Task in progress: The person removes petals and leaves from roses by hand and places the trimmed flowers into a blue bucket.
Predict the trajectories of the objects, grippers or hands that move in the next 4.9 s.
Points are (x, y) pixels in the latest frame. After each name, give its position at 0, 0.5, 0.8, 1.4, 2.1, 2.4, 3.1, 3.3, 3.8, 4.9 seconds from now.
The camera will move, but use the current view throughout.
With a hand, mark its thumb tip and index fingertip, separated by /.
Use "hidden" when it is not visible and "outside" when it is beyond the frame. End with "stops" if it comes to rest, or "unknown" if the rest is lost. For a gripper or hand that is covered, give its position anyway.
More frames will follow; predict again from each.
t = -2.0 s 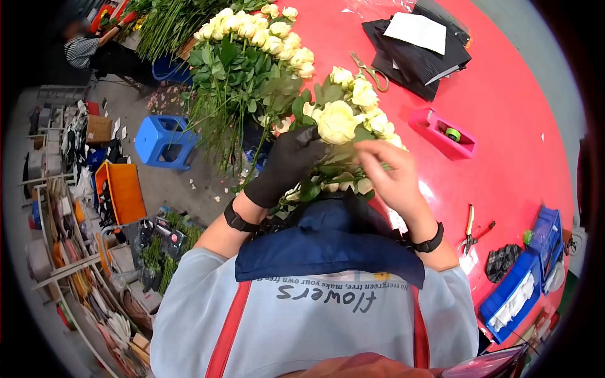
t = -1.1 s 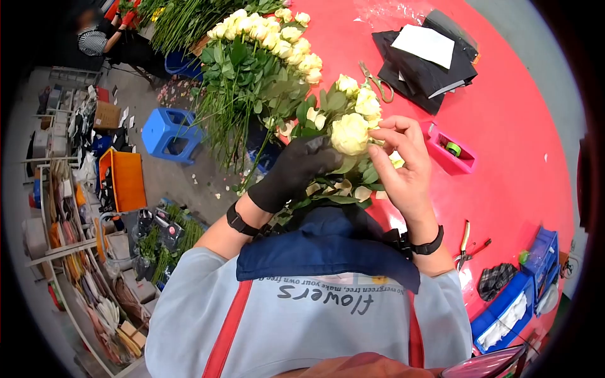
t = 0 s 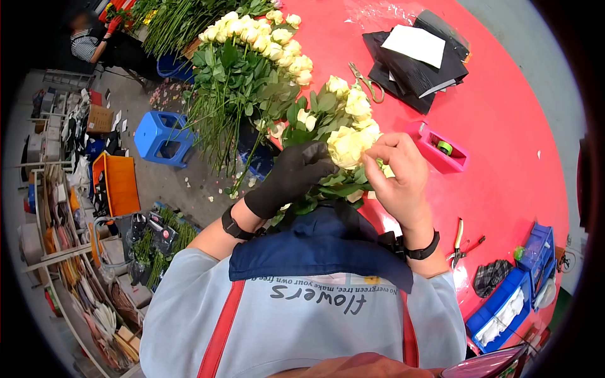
pale yellow long-stemmed rose: (345, 148) (348, 149) (348, 147) (337, 135) (340, 140) (339, 135) (355, 130) (371, 115) (350, 123) (198, 145)
left hand: (332, 167)/(335, 160) (333, 168)/(342, 156) (337, 162)/(335, 168) (323, 156)/(328, 152) (324, 156)/(329, 150) (322, 153)/(327, 147) (334, 153)/(330, 129) (314, 165)/(313, 131) (305, 165)/(309, 152) (192, 190)/(200, 186)
right hand: (369, 160)/(373, 154) (365, 167)/(369, 158) (366, 164)/(364, 163) (389, 159)/(386, 154) (353, 157)/(358, 153) (364, 162)/(368, 159) (326, 157)/(322, 151) (334, 148)/(330, 149) (316, 142)/(315, 148) (218, 175)/(221, 176)

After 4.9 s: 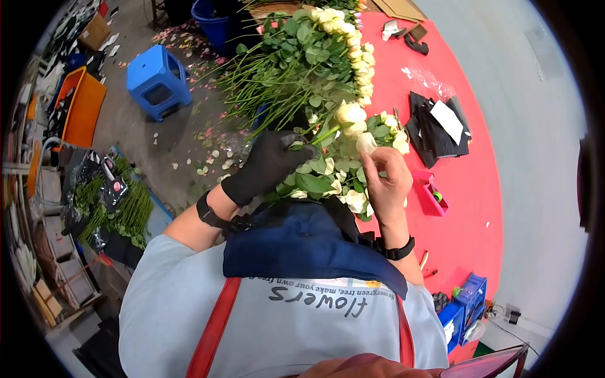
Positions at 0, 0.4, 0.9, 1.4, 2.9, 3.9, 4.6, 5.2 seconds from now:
pale yellow long-stemmed rose: (349, 118) (329, 116) (326, 122) (325, 115) (359, 41) hidden hidden hidden
pale yellow long-stemmed rose: hidden hidden hidden hidden (403, 123) (414, 150) (415, 148) (428, 158)
left hand: (312, 154)/(307, 153) (287, 152)/(294, 154) (300, 159)/(303, 152) (289, 154)/(299, 151) (340, 76)/(342, 51) (396, 167)/(400, 143) (401, 164)/(401, 152) (405, 173)/(403, 161)
right hand: (364, 155)/(374, 158) (333, 153)/(331, 155) (315, 144)/(323, 155) (338, 176)/(325, 158) (401, 192)/(396, 188) (399, 164)/(394, 157) (440, 167)/(443, 160) (442, 170)/(442, 162)

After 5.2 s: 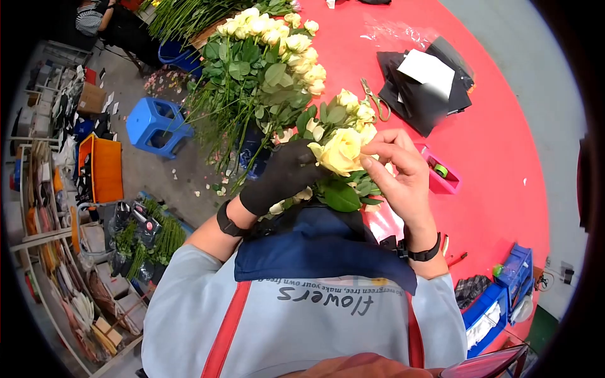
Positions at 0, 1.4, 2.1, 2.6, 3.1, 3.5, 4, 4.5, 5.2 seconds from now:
pale yellow long-stemmed rose: (340, 152) (330, 148) (321, 127) (357, 135) (342, 136) (341, 138) (344, 140) (306, 122) (307, 137)
cream rose petal: hidden hidden hidden hidden hidden (351, 148) (355, 152) (350, 153) (335, 167)
left hand: (328, 176)/(326, 160) (314, 166)/(319, 155) (303, 156)/(306, 144) (326, 176)/(327, 168) (314, 169)/(313, 168) (305, 160)/(310, 163) (299, 156)/(305, 166) (276, 153)/(279, 157) (275, 160)/(269, 152)
right hand: (366, 164)/(364, 151) (354, 179)/(353, 165) (371, 182)/(375, 165) (345, 159)/(344, 129) (355, 141)/(359, 136) (345, 152)/(350, 149) (346, 152)/(353, 151) (349, 158)/(353, 155) (340, 157)/(337, 156)

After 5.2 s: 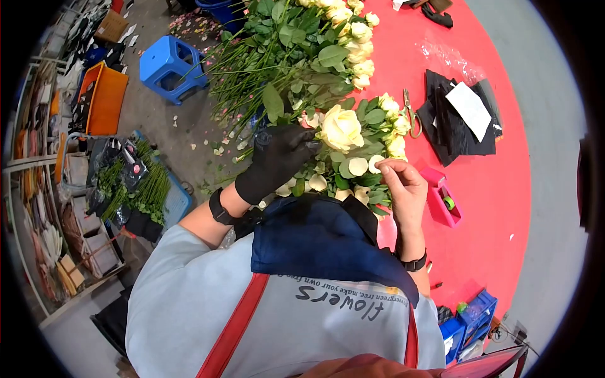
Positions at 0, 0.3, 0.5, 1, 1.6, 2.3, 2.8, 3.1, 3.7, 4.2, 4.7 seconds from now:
pale yellow long-stemmed rose: (340, 129) (341, 125) (339, 101) (356, 73) (368, 82) stops
pale yellow long-stemmed rose: hidden hidden (403, 110) (403, 110) (403, 110) (375, 97) (366, 93) (362, 93) (425, 207) (444, 235) (466, 239)
left hand: (315, 148)/(311, 137) (324, 139)/(320, 128) (337, 120)/(332, 115) (362, 96)/(358, 88) (365, 165)/(372, 145) (330, 145)/(330, 132) (322, 174)/(328, 159) (321, 186)/(329, 177) (387, 220)/(399, 196) (406, 229)/(415, 216) (428, 225)/(424, 223)
right hand: (383, 168)/(380, 166) (372, 172)/(372, 169) (364, 179)/(364, 172) (375, 189)/(375, 184) (379, 197)/(379, 191) (385, 146)/(383, 146) (381, 133)/(379, 139) (378, 133)/(378, 140) (388, 201)/(384, 190) (440, 258)/(447, 254) (456, 241)/(466, 240)

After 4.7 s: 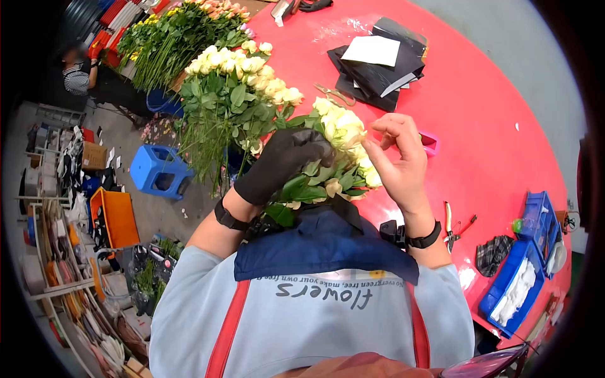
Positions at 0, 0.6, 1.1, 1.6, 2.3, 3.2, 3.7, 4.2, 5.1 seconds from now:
pale yellow long-stemmed rose: (343, 129) (329, 126) (303, 143) (282, 143) (288, 146) (296, 153) (285, 145) (295, 144) (290, 138)
left hand: (325, 150)/(330, 153) (317, 150)/(326, 162) (305, 162)/(312, 173) (290, 163)/(296, 172) (291, 164)/(297, 176) (298, 170)/(304, 177) (287, 168)/(296, 175) (301, 168)/(307, 166) (297, 163)/(307, 170)
right hand: (367, 145)/(373, 135) (352, 152)/(354, 144) (332, 171)/(333, 164) (330, 168)/(334, 160) (338, 174)/(341, 164) (332, 175)/(328, 169) (347, 173)/(346, 162) (322, 161)/(329, 160) (324, 162)/(323, 158)

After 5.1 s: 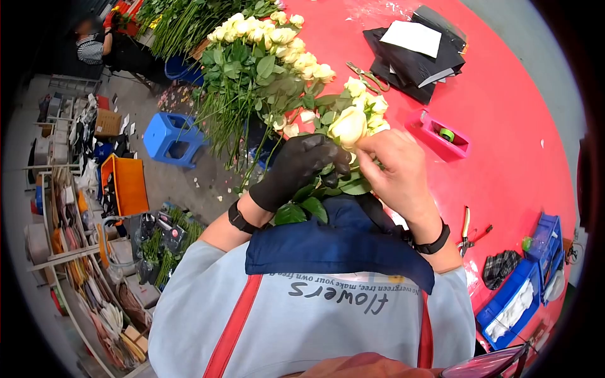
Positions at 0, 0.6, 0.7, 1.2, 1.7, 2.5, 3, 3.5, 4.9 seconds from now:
pale yellow long-stemmed rose: (348, 128) (350, 126) (346, 121) (346, 135) (347, 137) (341, 138) (344, 142) (339, 133) (342, 125)
left hand: (332, 150)/(342, 159) (337, 153)/(339, 155) (336, 152)/(338, 154) (331, 163)/(329, 149) (331, 161)/(333, 153) (322, 152)/(317, 142) (330, 157)/(322, 155) (327, 153)/(321, 153) (329, 150)/(321, 145)
right hand: (363, 154)/(365, 149) (361, 157)/(362, 156) (359, 159)/(362, 160) (359, 148)/(365, 144) (358, 157)/(362, 151) (348, 158)/(356, 155) (356, 164)/(362, 160) (352, 151)/(358, 137) (339, 142)/(342, 138)

